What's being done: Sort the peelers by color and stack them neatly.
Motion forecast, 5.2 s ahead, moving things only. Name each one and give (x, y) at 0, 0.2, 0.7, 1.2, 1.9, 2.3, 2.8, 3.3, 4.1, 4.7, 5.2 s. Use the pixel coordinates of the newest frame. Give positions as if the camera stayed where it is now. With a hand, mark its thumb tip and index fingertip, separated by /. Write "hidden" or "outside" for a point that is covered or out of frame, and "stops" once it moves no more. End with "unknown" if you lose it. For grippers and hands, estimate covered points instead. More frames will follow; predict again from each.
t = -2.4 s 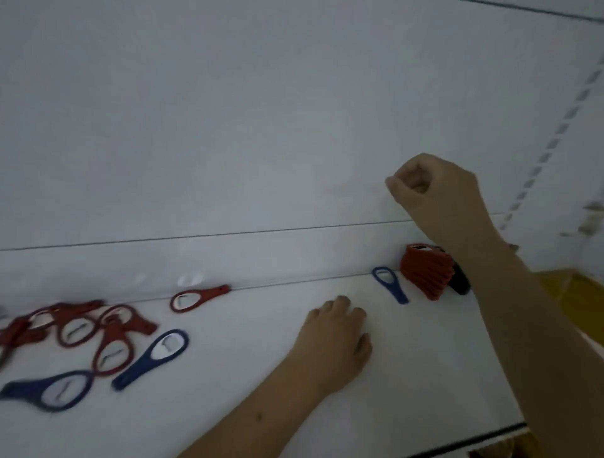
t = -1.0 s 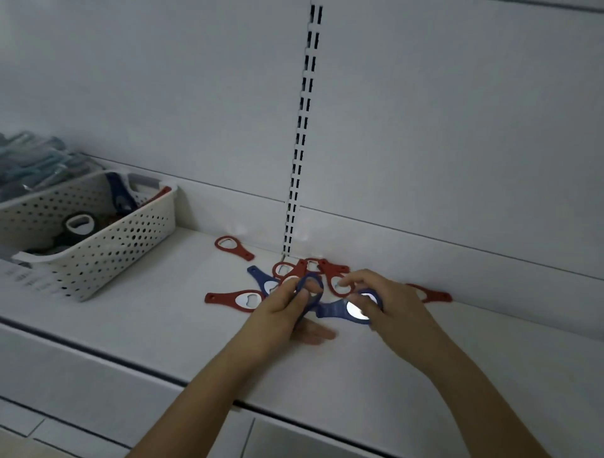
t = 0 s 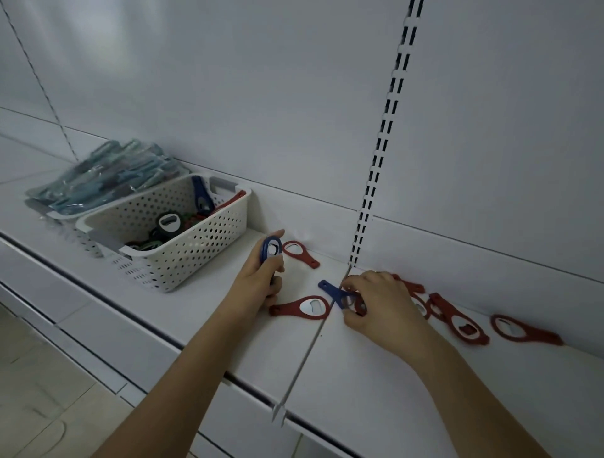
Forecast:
blue bottle opener: (271, 253) (268, 261) (282, 273) (329, 305) (349, 279) outside outside outside outside stops
blue bottle opener: (272, 251) (269, 259) (285, 274) (333, 306) (355, 279) outside outside outside outside hidden hidden
blue bottle opener: (340, 295) (346, 287) (331, 271) (334, 304) (350, 276) outside outside outside stops
red bottle opener: (460, 321) (460, 321) (460, 321) (460, 321) (460, 321) (460, 321) (460, 321) (460, 321) (460, 321) (477, 332) (481, 302)
left hand: (281, 257)/(288, 231) (262, 237)/(286, 235) (285, 247)/(300, 239) (342, 279)/(350, 260) (344, 259)/(337, 235) outside outside outside outside (480, 343)/(478, 316) (497, 321)/(483, 285)
right hand: (342, 305)/(340, 283) (357, 293)/(352, 290) (353, 267)/(345, 260) (347, 269)/(343, 261) (357, 307)/(371, 296) outside outside outside outside (526, 344)/(524, 334) (532, 357)/(550, 354)

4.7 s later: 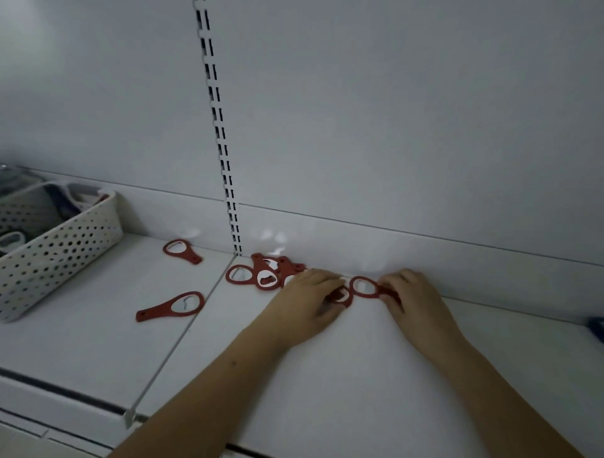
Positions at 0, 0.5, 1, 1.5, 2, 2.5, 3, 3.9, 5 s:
red bottle opener: (372, 288) (377, 295) (354, 283) (281, 254) hidden hidden hidden hidden hidden
red bottle opener: (340, 296) (328, 270) (350, 282) (280, 255) (286, 285) (233, 250) (250, 273) (242, 254) hidden
red bottle opener: hidden hidden hidden (325, 294) (306, 275) (233, 247) hidden hidden hidden
red bottle opener: hidden hidden hidden hidden hidden (291, 282) (290, 267) (241, 251) hidden
left hand: (341, 306)/(343, 282) (340, 284)/(330, 255) (348, 294)/(346, 259) (265, 235)/(270, 221) (270, 264)/(275, 246) (205, 237)/(216, 226) (241, 261)/(241, 235) (220, 253)/(223, 240) (236, 261)/(259, 276)
right hand: (382, 297)/(382, 289) (383, 308)/(393, 302) (367, 286)/(369, 283) (335, 313)/(344, 304) (325, 293)/(327, 294) (287, 289)/(306, 284) (305, 251)/(305, 255) (289, 254)/(287, 255) (240, 272)/(238, 266)

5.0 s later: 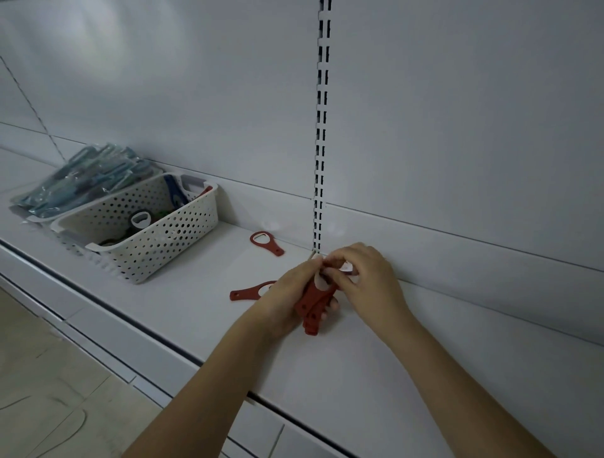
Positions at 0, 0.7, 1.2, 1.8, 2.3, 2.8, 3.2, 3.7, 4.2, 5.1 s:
red bottle opener: (253, 292) (262, 292) (251, 261) (228, 265) hidden hidden hidden hidden hidden hidden
red bottle opener: (266, 243) (266, 243) (266, 243) (266, 243) (261, 250) (229, 265) hidden hidden hidden hidden
red bottle opener: hidden (337, 278) (337, 278) (337, 278) (337, 278) (324, 276) (314, 274) (272, 272) hidden hidden
red bottle opener: hidden (342, 267) (342, 267) (342, 267) (342, 267) (342, 267) (342, 267) (329, 272) (317, 276) (277, 273)
stack of red bottle openers: (315, 302) (212, 268) (219, 274) (210, 267) (222, 265) (217, 269) (225, 274) (265, 276) (266, 278) (270, 276)
left hand: (323, 257)/(342, 274) (205, 229)/(223, 240) (215, 232)/(241, 238) (210, 231)/(224, 236) (213, 241)/(223, 235) (215, 238)/(221, 234) (228, 249)/(232, 236) (266, 247)/(269, 242) (270, 250)/(273, 238) (276, 250)/(282, 244)
right hand: (325, 269)/(324, 263) (264, 300)/(272, 275) (251, 241)/(243, 237) (263, 252)/(278, 246) (272, 257)/(283, 266) (271, 257)/(279, 254) (324, 282)/(334, 276) (327, 259)/(333, 263) (328, 283)/(335, 287) (265, 299)/(296, 280)

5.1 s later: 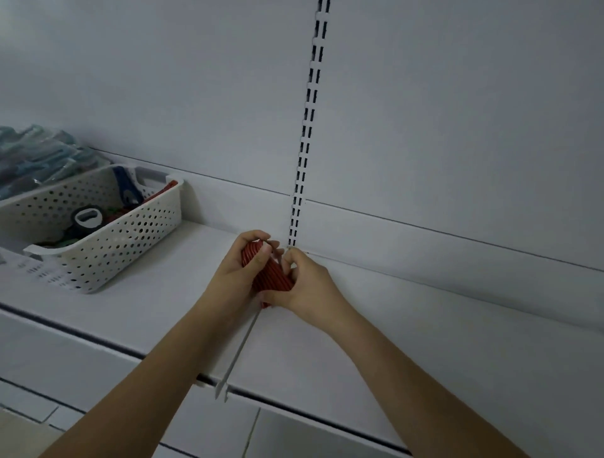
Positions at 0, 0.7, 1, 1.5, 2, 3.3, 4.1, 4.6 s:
stack of red bottle openers: (268, 272) outside outside outside outside outside hidden hidden
left hand: (266, 246)/(271, 240) (524, 354)/(498, 331) outside/(566, 348) (598, 372)/(562, 346) (602, 372)/(567, 345) (603, 372)/(572, 346) (191, 265)/(206, 252) (85, 241)/(100, 202)
right hand: (257, 297)/(288, 276) outside outside outside outside outside (185, 145)/(192, 125) (93, 240)/(121, 214)

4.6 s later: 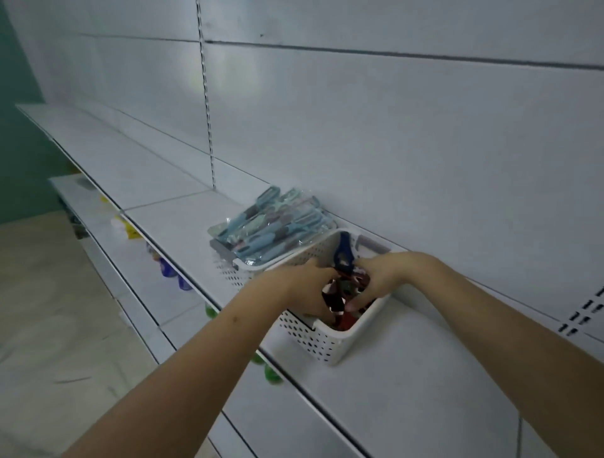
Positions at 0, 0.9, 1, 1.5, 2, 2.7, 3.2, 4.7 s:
bunch of mixed bottle openers: (334, 295) (325, 295) (322, 293) (326, 286) (321, 265) (352, 240) outside outside
bunch of mixed bottle openers: (356, 281) (338, 290) (338, 286) (336, 278) (350, 271) (417, 229) outside outside
left hand: (336, 314)/(342, 272) (323, 321)/(339, 274) (319, 317)/(335, 275) (317, 301)/(345, 287) (316, 273)/(343, 259) (359, 245)/(369, 223) outside outside
right hand: (344, 316)/(346, 282) (340, 309)/(333, 283) (343, 305)/(333, 281) (343, 285)/(330, 277) (353, 262)/(338, 259) (432, 220)/(421, 215) outside outside

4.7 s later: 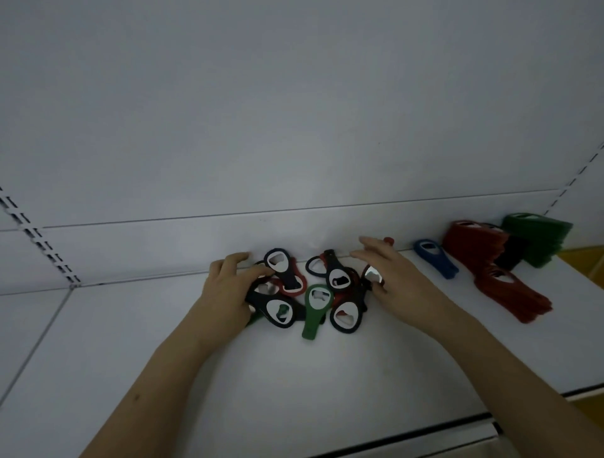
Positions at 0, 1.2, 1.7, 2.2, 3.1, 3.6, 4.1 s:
bunch of mixed bottle openers: (277, 289) (267, 306) stops
black bottle opener: (272, 306) (255, 267) (265, 265) (230, 250) (243, 258) (196, 243) (213, 249)
black bottle opener: (348, 310) (348, 310) (337, 249) (232, 246) (246, 255) (198, 240) (215, 247)
black bottle opener: (281, 267) (281, 267) (281, 267) (281, 267) (255, 259) (195, 249) (223, 246)
left hand: (244, 302)/(270, 267) (255, 280)/(252, 278) (260, 269)/(276, 270) (230, 248)/(239, 251) (261, 266)/(265, 266) (218, 240)/(217, 259) (232, 256)/(231, 246)
right hand: (374, 281)/(351, 254) (366, 285)/(372, 285) (357, 237)/(367, 239) (288, 256)/(301, 253) (269, 259)/(273, 262) (245, 270)/(272, 269) (270, 250)/(270, 245)

